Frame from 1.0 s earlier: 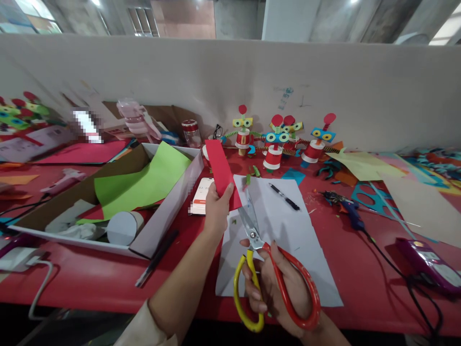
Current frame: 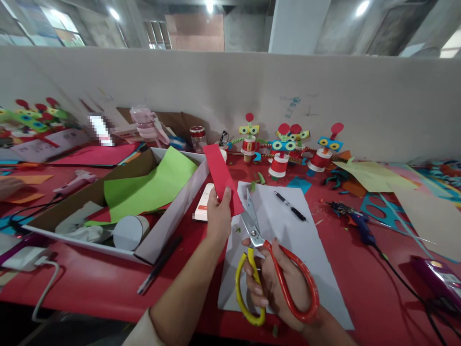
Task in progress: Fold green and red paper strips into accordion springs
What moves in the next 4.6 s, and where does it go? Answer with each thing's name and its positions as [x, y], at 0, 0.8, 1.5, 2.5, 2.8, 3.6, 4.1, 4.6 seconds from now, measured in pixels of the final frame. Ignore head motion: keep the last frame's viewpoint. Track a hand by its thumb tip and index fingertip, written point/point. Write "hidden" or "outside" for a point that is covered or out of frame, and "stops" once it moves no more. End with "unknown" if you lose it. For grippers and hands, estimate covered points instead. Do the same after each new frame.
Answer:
scissors with red and yellow handles: [262, 252] [265, 243] [269, 236] stops
red paper strip: [223, 179] [227, 183] [230, 182] [233, 191] [230, 191] [233, 202] [234, 205] [235, 206]
left hand: [232, 187]/[229, 185] [237, 188]/[236, 188] [240, 191]/[241, 192] [236, 192]/[237, 191] [233, 192]/[234, 191] [233, 194]/[234, 190] [234, 195]/[234, 192] [236, 198]/[235, 195]
right hand: [275, 236]/[245, 241] [272, 228]/[248, 233] [274, 223]/[252, 227] [267, 229]/[257, 245] [270, 226]/[254, 236] [273, 224]/[261, 257] [274, 225]/[254, 220] [275, 224]/[254, 219]

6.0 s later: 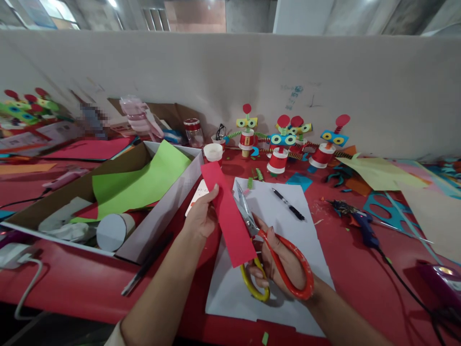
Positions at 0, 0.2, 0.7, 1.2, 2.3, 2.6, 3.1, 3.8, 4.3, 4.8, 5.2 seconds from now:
scissors with red and yellow handles: [260, 237] [259, 239] [260, 237] [261, 236] [260, 238] [259, 238] [260, 234] [259, 236] [259, 238] [259, 237] [272, 230]
red paper strip: [229, 213] [229, 216] [233, 221] [238, 228] [243, 247] [243, 249] [245, 247] [246, 258] [246, 260] [243, 258] [245, 251]
left hand: [222, 188]/[222, 186] [222, 188]/[223, 186] [226, 193]/[227, 190] [232, 198]/[231, 197] [231, 197]/[233, 194] [231, 192]/[234, 194] [230, 193]/[232, 194] [230, 195]/[234, 198] [228, 192]/[229, 193] [225, 193]/[223, 193] [223, 193]/[224, 192]
right hand: [270, 225]/[247, 215] [267, 227]/[246, 217] [268, 227]/[247, 216] [268, 227]/[250, 214] [268, 226]/[246, 218] [267, 225]/[246, 215] [267, 224]/[248, 216] [268, 225]/[248, 214] [268, 226]/[250, 212] [268, 229]/[246, 219] [286, 222]/[257, 228]

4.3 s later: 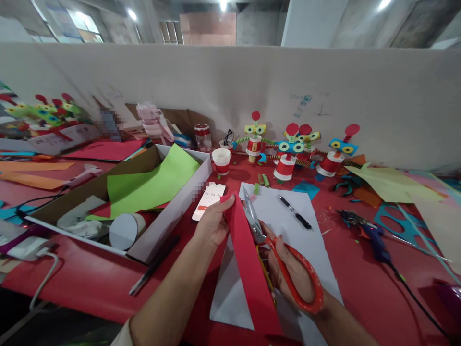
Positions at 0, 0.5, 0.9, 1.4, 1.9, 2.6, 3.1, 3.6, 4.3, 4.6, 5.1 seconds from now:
scissors with red and yellow handles: [266, 244] [266, 244] [280, 237] [338, 265] [354, 263] stops
red paper strip: [251, 266] [248, 264] [250, 257] [241, 264] [257, 230] [270, 257] [265, 232] [265, 220] [252, 267] [246, 265] [251, 252]
red paper strip: hidden hidden [256, 225] hidden hidden [278, 233] [267, 212] [265, 210] [260, 211] stops
left hand: [235, 196]/[236, 197] [232, 197]/[230, 197] [230, 197]/[232, 197] [241, 199]/[238, 200] [240, 201]/[239, 192] [249, 209]/[246, 190] unknown
right hand: [275, 233]/[256, 218] [275, 236]/[253, 225] [294, 230]/[264, 234] [335, 273]/[334, 261] [348, 271]/[350, 259] [289, 250]/[291, 218] [286, 224]/[285, 216] [277, 232]/[274, 228] [270, 276]/[265, 272] [269, 276]/[263, 272] [278, 259]/[267, 251]

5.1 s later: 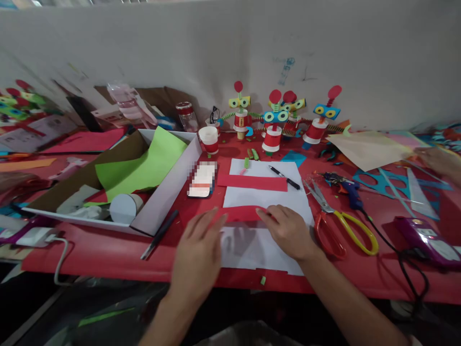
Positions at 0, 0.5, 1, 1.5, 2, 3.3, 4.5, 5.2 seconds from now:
red paper strip: [243, 214] [258, 208] [258, 204] [259, 206] [259, 206] [253, 206] [261, 207] [264, 207]
left hand: [212, 235]/[224, 221] [249, 216]/[253, 217] [244, 211]/[247, 217] [246, 210]/[247, 216] [247, 208]/[243, 212] [225, 206]/[222, 209] [251, 212]/[257, 214] [254, 207]/[258, 208]
right hand: [266, 216]/[258, 211] [264, 213]/[263, 216] [266, 212]/[264, 214] [266, 213]/[268, 217] [271, 209]/[276, 214] [286, 210]/[287, 214] [281, 215]/[271, 221] [282, 210]/[282, 215]

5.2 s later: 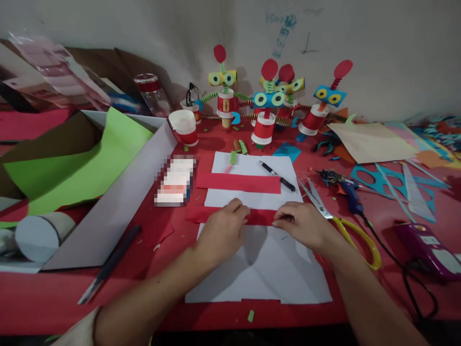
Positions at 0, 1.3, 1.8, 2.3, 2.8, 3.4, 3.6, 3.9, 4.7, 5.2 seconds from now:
red paper strip: [254, 216] [253, 218] [253, 218] [253, 217] [243, 218] [235, 218] [233, 218] [241, 218] stops
left hand: [242, 217]/[246, 216] [238, 224]/[252, 216] [236, 226]/[255, 214] [241, 227]/[253, 219] [230, 224]/[239, 217] [202, 222]/[211, 216] [188, 219]/[197, 219] [224, 230]/[231, 211] [229, 240]/[213, 211] [224, 239]/[212, 211]
right hand: [276, 220]/[276, 225] [288, 220]/[273, 223] [290, 222]/[275, 217] [280, 230]/[270, 207] [250, 245]/[248, 215] [248, 246]/[248, 216] [248, 246]/[247, 215] [249, 245]/[247, 217] [248, 245]/[251, 214] [273, 216]/[270, 217]

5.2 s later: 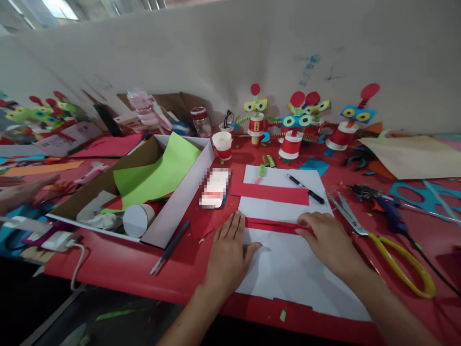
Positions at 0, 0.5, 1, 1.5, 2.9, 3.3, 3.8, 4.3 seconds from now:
red paper strip: [270, 226] [256, 192] [252, 189] [250, 188] [247, 191] stops
left hand: [256, 241]/[245, 215] [283, 211]/[281, 214] [279, 190]/[275, 191] [277, 190]/[275, 191] [282, 200]/[278, 202] [279, 199]/[276, 198] [275, 199]/[275, 197] [282, 194]/[279, 194]
right hand: [302, 226]/[299, 227] [289, 202]/[290, 203] [293, 201]/[291, 194] [293, 200]/[292, 192] [289, 203]/[288, 200] [292, 205]/[289, 201] [288, 204]/[287, 202] [291, 201]/[292, 201]

